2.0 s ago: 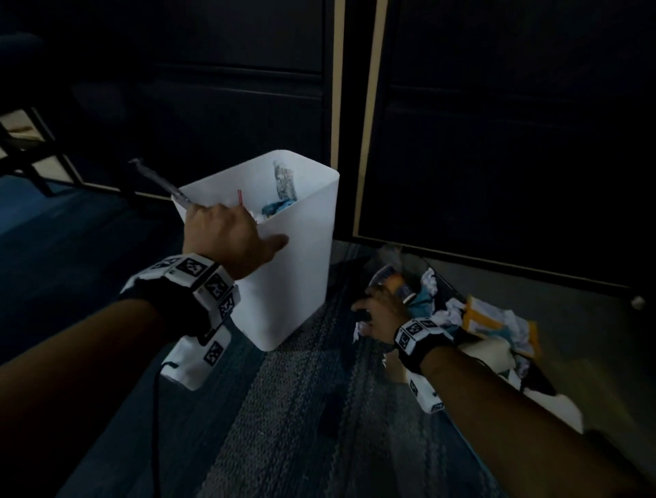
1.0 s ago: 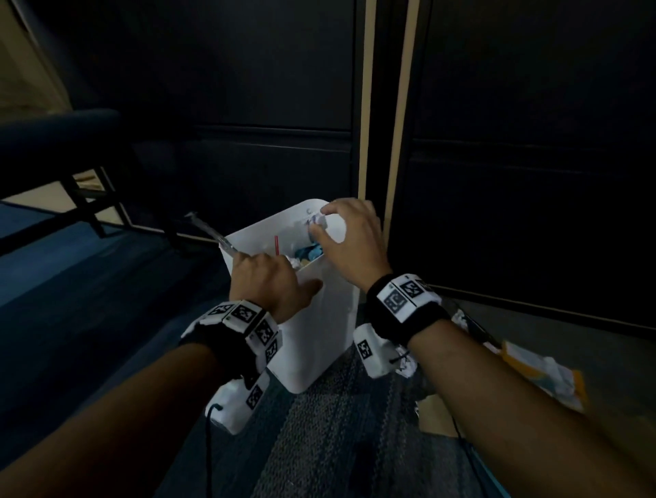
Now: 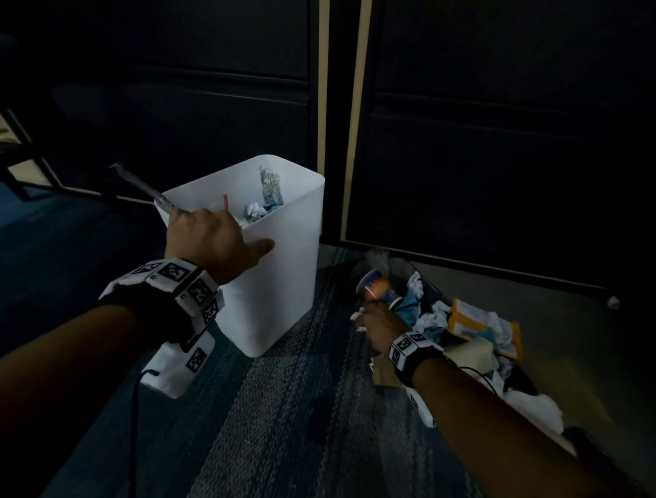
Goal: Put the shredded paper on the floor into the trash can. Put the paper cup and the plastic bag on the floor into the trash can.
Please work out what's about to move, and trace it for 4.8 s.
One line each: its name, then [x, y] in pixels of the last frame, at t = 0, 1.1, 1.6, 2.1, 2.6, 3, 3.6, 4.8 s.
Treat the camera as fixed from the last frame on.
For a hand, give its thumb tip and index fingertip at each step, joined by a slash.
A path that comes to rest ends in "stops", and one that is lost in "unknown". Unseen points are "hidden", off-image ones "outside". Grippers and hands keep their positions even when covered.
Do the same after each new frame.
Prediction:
small white paper scrap: [357, 315] [266, 179] hidden hidden hidden hidden hidden hidden
crumpled white paper piece: [350, 322] [350, 322] [350, 322] [368, 304] [353, 252] [290, 125] hidden hidden
blue and orange paper cup: [377, 289] [377, 289] [377, 289] [377, 289] hidden hidden hidden [369, 270]
left hand: [272, 238]/[221, 249] [271, 238]/[226, 247] [271, 239]/[221, 246] [273, 238]/[223, 243] [272, 237]/[221, 243] [272, 238]/[222, 249] [271, 236]/[224, 243] [276, 236]/[228, 237]
right hand: [365, 334]/[363, 332] [277, 185]/[268, 179] [352, 262]/[355, 267] [357, 327]/[366, 314] [348, 272]/[357, 274] [320, 188]/[324, 185] [279, 196]/[282, 180] [367, 300]/[363, 293]

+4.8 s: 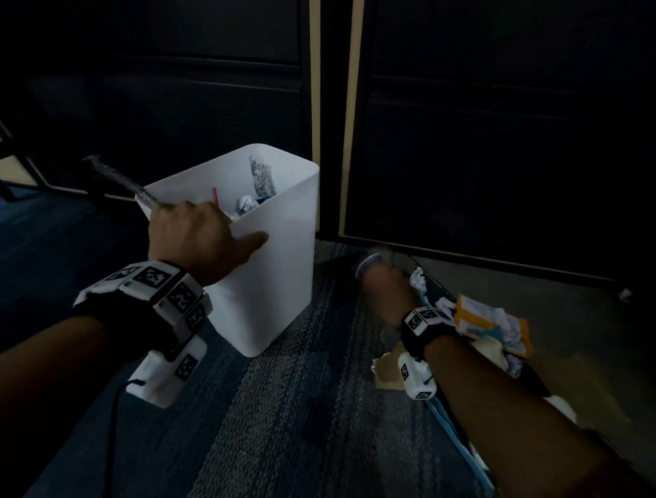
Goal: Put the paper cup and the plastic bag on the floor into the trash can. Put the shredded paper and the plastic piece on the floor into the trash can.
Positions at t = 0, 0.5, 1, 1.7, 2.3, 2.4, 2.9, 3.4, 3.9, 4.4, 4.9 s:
blue and orange paper cup: [369, 266] [365, 173] [252, 160] [255, 176] stops
clear plastic bag: hidden hidden hidden [380, 258] [374, 256] [371, 248] [335, 78] [192, 154] hidden hidden hidden
twisted white paper wad: [418, 279] [418, 279] [418, 279] [418, 279] [418, 279] hidden hidden hidden hidden [419, 269] [412, 258]
left hand: [267, 234]/[215, 236] [266, 231]/[216, 245] [266, 229]/[218, 241] [267, 235]/[220, 243] [270, 233]/[225, 240] [268, 232]/[222, 239] [266, 225]/[217, 242] [266, 231]/[222, 184] [264, 226]/[223, 229] [269, 235]/[217, 243] [270, 231]/[215, 241]
right hand: [367, 298]/[364, 291] [351, 211]/[349, 193] [259, 185]/[263, 161] [374, 273]/[384, 268] [363, 275]/[375, 274] [365, 261]/[381, 248] [321, 136]/[344, 97] [225, 141]/[226, 193] [324, 172]/[324, 199] [391, 288]/[401, 276] [386, 276]/[404, 292]

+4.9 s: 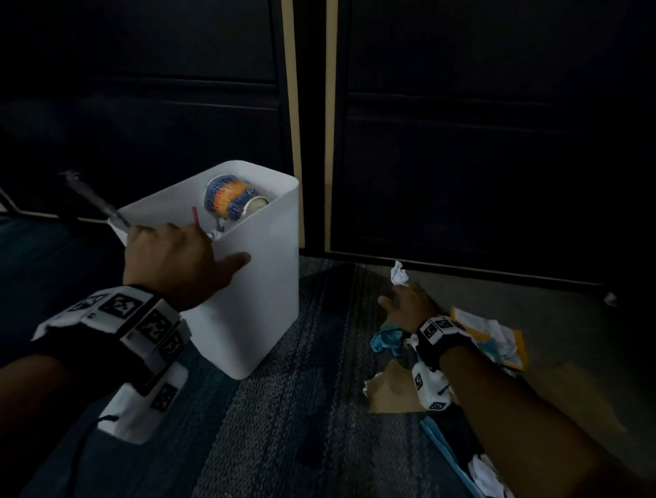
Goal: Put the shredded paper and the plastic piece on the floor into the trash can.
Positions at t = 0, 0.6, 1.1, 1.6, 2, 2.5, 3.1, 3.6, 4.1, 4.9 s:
twisted white paper wad: [399, 273] [245, 155] hidden hidden hidden hidden hidden hidden hidden hidden
long blue plastic strip: [448, 454] [448, 454] [448, 454] [448, 454] [445, 450] [437, 467] [406, 387] [276, 175] [173, 192] [187, 242]
white paper wad: hidden hidden hidden outside outside outside outside [183, 200] [187, 243] hidden
left hand: [248, 256]/[190, 269] [234, 261]/[224, 244] [238, 270]/[227, 221] outside outside outside outside [201, 212]/[210, 181] [215, 246]/[209, 222] [460, 385]/[461, 369]
right hand: [374, 293]/[393, 307] [234, 212]/[242, 188] [313, 258]/[315, 248] [465, 462]/[469, 456] outside/[450, 479] outside [432, 436]/[422, 417] [278, 235]/[278, 187] [206, 218]/[204, 211] [491, 364]/[475, 330]

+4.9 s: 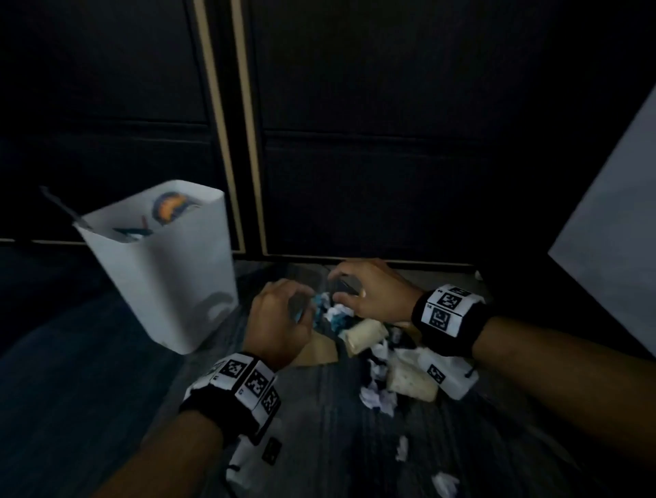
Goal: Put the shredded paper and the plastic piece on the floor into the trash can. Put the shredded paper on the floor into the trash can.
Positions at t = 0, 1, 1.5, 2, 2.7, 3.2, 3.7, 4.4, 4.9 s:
crumpled off-white tissue: outside outside outside outside [329, 349] [158, 223] [111, 199] [143, 228] [143, 228]
large crumpled white paper: hidden outside outside outside [372, 345] [229, 242] [156, 192] [163, 218] [163, 218]
left hand: [313, 308]/[313, 299] outside outside outside [324, 369]/[333, 369] [192, 271]/[174, 231] [169, 238]/[128, 196] [166, 256]/[144, 218] [274, 321]/[269, 295]
right hand: [333, 295]/[330, 279] outside outside outside [388, 350]/[395, 345] [245, 252]/[234, 247] [177, 226]/[158, 200] [203, 262]/[193, 229] [331, 330]/[325, 325]

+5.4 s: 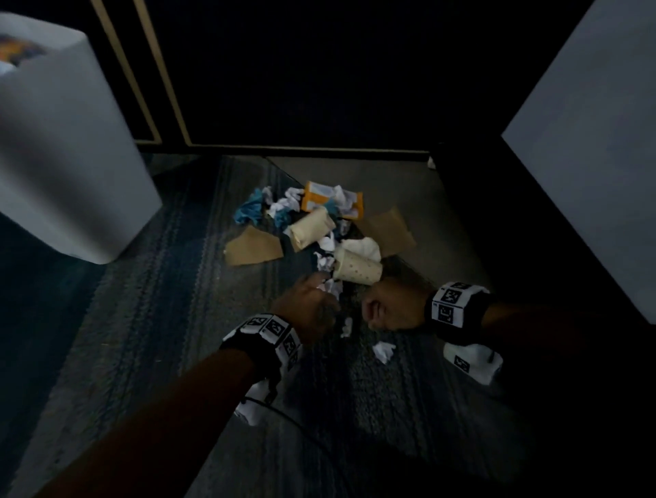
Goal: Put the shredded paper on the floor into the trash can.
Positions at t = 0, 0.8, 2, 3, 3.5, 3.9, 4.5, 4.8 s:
small white paper wad: [383, 352] [376, 331] [268, 218] outside hidden hidden hidden hidden
crumpled white paper scrap: [315, 286] [315, 286] [221, 231] hidden hidden hidden hidden hidden
crumpled white paper scrap: [332, 289] [332, 289] [332, 289] [332, 289] [332, 289] [332, 289] [309, 282] [312, 284]
left hand: [334, 321]/[338, 312] [332, 328]/[332, 324] [211, 226]/[212, 226] outside outside [190, 217]/[179, 188] [311, 315]/[321, 286] [319, 319]/[319, 301]
right hand: [371, 324]/[372, 322] [373, 341]/[377, 334] [272, 235]/[262, 207] outside [60, 98]/[48, 78] [227, 200]/[221, 201] [346, 332]/[340, 325] [351, 332]/[352, 335]

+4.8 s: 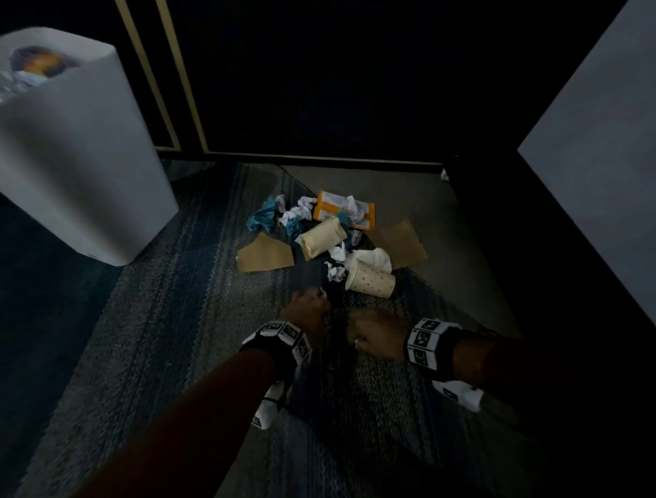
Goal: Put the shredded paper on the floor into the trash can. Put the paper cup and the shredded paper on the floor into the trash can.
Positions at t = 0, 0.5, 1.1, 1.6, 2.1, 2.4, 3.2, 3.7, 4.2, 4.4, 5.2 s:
crumpled white paper scrap: [322, 294] [276, 267] [1, 80] [7, 91] hidden hidden hidden hidden hidden hidden hidden
tiny rolled white paper scrap: [357, 342] [301, 256] [118, 114] hidden hidden hidden hidden hidden hidden hidden hidden
cream dotted paper cup: [370, 279] [370, 279] [370, 279] [370, 279] [370, 279] [370, 279] [366, 274] [365, 282] [319, 243] [287, 209] outside
small crumpled printed paper: [335, 271] [335, 271] [335, 271] [335, 271] [335, 271] [335, 271] [337, 269] [311, 255] [277, 237] [218, 198] hidden
left hand: [328, 329]/[329, 311] [276, 265]/[285, 264] [48, 131]/outside [61, 159]/outside [62, 163]/[1, 92] [109, 161]/[55, 84] [338, 304]/[343, 278] [339, 302]/[342, 290] [276, 239]/[278, 237] [217, 203]/[217, 196] [29, 116]/outside
right hand: [359, 344]/[361, 347] [296, 260]/[297, 260] [115, 111]/[114, 114] [30, 67]/[18, 37] [140, 121]/[134, 106] [227, 178]/[226, 165] [369, 291]/[363, 249] [369, 300]/[364, 258] [330, 269]/[331, 229] [290, 238]/[295, 196] outside

